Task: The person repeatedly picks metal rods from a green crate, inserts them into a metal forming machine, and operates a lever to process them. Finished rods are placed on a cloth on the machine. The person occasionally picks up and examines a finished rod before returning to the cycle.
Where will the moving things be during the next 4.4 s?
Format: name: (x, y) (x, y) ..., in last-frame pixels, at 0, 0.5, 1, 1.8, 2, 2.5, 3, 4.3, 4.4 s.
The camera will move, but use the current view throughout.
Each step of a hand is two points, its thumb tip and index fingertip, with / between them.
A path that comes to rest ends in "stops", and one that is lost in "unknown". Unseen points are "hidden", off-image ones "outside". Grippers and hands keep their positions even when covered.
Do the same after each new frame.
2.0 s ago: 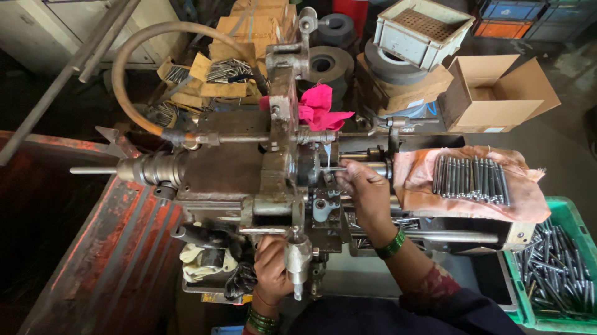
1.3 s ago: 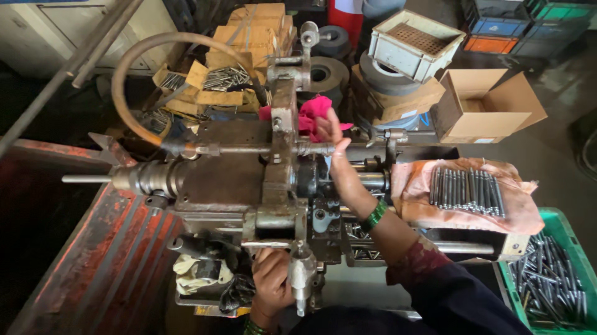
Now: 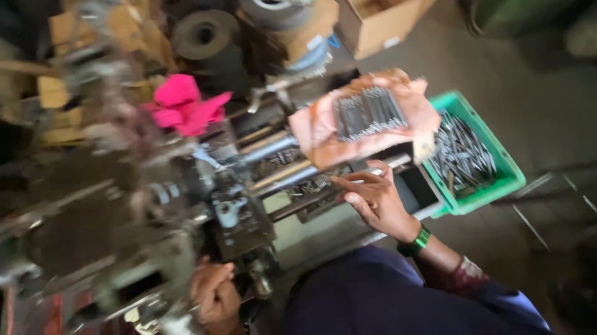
left hand: (218, 277)/(227, 270) (181, 258)/(187, 251) (265, 264)/(271, 256) (371, 240)/(378, 239) (378, 237)/(383, 236) (403, 213)/(395, 206) (397, 217)/(391, 242) (345, 211)/(336, 212) (347, 210)/(340, 210)
right hand: (345, 196)/(334, 179) (409, 189)/(416, 207) (441, 189)/(443, 192) (468, 176)/(456, 170) (471, 179)/(459, 174) (494, 154)/(485, 159) (481, 158)/(484, 173) (469, 124)/(459, 121) (465, 121)/(460, 119)

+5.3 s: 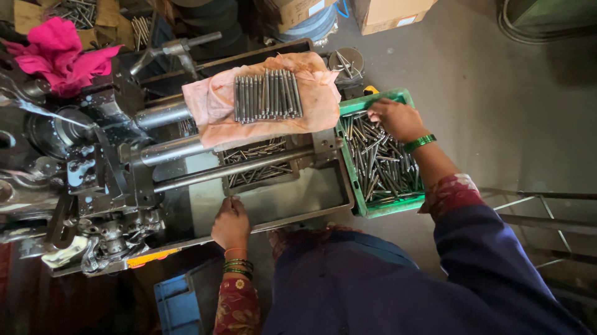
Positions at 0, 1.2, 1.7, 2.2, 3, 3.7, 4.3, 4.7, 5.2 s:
bunch of steel rods: hidden (395, 123) (412, 149) (403, 160) (380, 153) (383, 167) (353, 178) (282, 88) (200, 107)
left hand: (235, 193)/(237, 195) (236, 194)/(238, 196) (238, 195)/(238, 197) (236, 196)/(239, 198) (236, 195)/(236, 195) (227, 208)/(234, 203) (185, 233)/(196, 227) (165, 247)/(176, 237) (137, 263)/(146, 252)
right hand: (369, 114)/(366, 112) (389, 122)/(394, 120) (408, 135)/(410, 141) (401, 155)/(404, 153) (366, 148)/(377, 147) (389, 135)/(384, 141) (365, 148)/(363, 149) (296, 61)/(299, 55) (200, 75)/(218, 67)

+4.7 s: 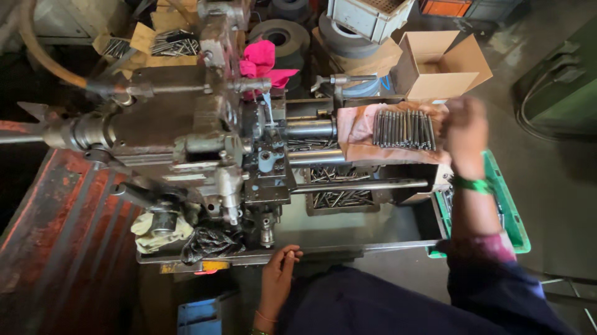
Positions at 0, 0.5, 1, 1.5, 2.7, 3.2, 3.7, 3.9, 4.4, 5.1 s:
bunch of steel rods: (446, 126) (366, 129) (367, 130) (373, 126) stops
steel rod: hidden hidden hidden hidden hidden hidden (303, 118) (308, 116) (278, 120) hidden
left hand: (293, 249)/(299, 242) (263, 260)/(268, 252) (284, 234)/(291, 227) (293, 220)/(299, 211) (293, 215)/(300, 204) (296, 216)/(303, 206) (304, 243)/(312, 231) (302, 237)/(310, 229) stops
right hand: (453, 108)/(454, 105) (361, 106)/(373, 103) (360, 126)/(370, 109) (362, 122)/(369, 100) (284, 118)/(282, 117) (293, 118)/(296, 117) (311, 123)/(307, 121) (321, 112)/(317, 109) (289, 113)/(281, 108) (284, 57)/(266, 30)

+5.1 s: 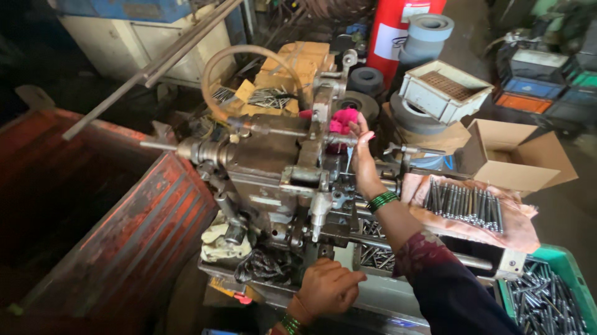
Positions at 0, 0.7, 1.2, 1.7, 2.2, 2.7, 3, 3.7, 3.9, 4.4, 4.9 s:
steel rod: hidden hidden hidden hidden hidden hidden (435, 189) (384, 176) stops
left hand: (354, 283)/(361, 278) (348, 293)/(353, 288) (346, 299)/(353, 292) (345, 300)/(352, 293) (352, 290)/(360, 286) (357, 285)/(364, 283) (356, 285)/(363, 283) (357, 284)/(365, 280) (357, 281)/(365, 278) stops
right hand: (372, 127)/(359, 105) (389, 131)/(382, 108) (374, 128)/(374, 101) (377, 195)/(374, 186) (432, 196)/(440, 186) (433, 195)/(442, 180) (430, 199)/(438, 182) (373, 170)/(366, 169) (369, 177)/(362, 174) (373, 175)/(362, 177) (374, 175)/(364, 179)

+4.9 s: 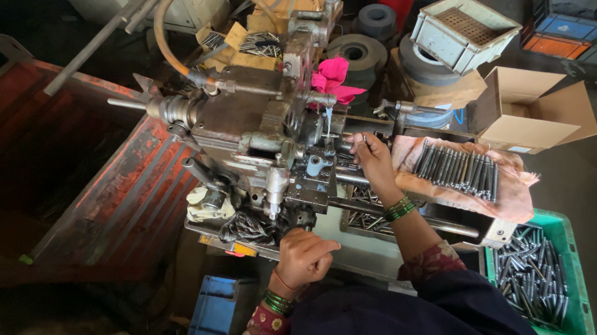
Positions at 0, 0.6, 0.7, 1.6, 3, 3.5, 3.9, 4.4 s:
left hand: (326, 248)/(334, 247) (324, 247)/(332, 247) (324, 247)/(332, 247) (323, 250)/(331, 248) (285, 204)/(298, 198) (341, 156)/(344, 150) (340, 154)/(331, 157) (340, 150)/(327, 158)
right hand: (357, 136)/(347, 141) (358, 137)/(348, 141) (358, 137)/(348, 141) (357, 136)/(348, 142) (361, 133)/(351, 139) (362, 129)/(353, 137) (362, 129)/(352, 138) (377, 129)/(364, 133)

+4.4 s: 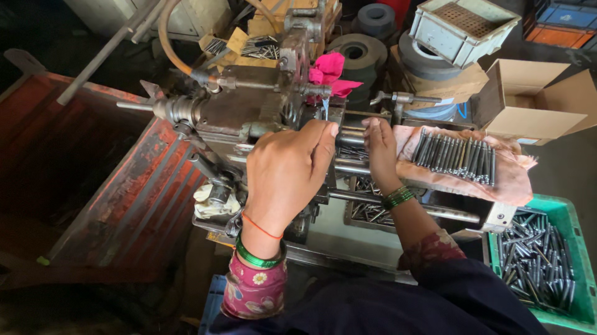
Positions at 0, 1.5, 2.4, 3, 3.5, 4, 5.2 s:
right hand: (375, 119)/(362, 123) (331, 128)/(337, 136) (329, 128)/(333, 135) (355, 128)/(356, 139) (336, 126)/(329, 135) (377, 136)/(385, 142) (422, 137)/(426, 132)

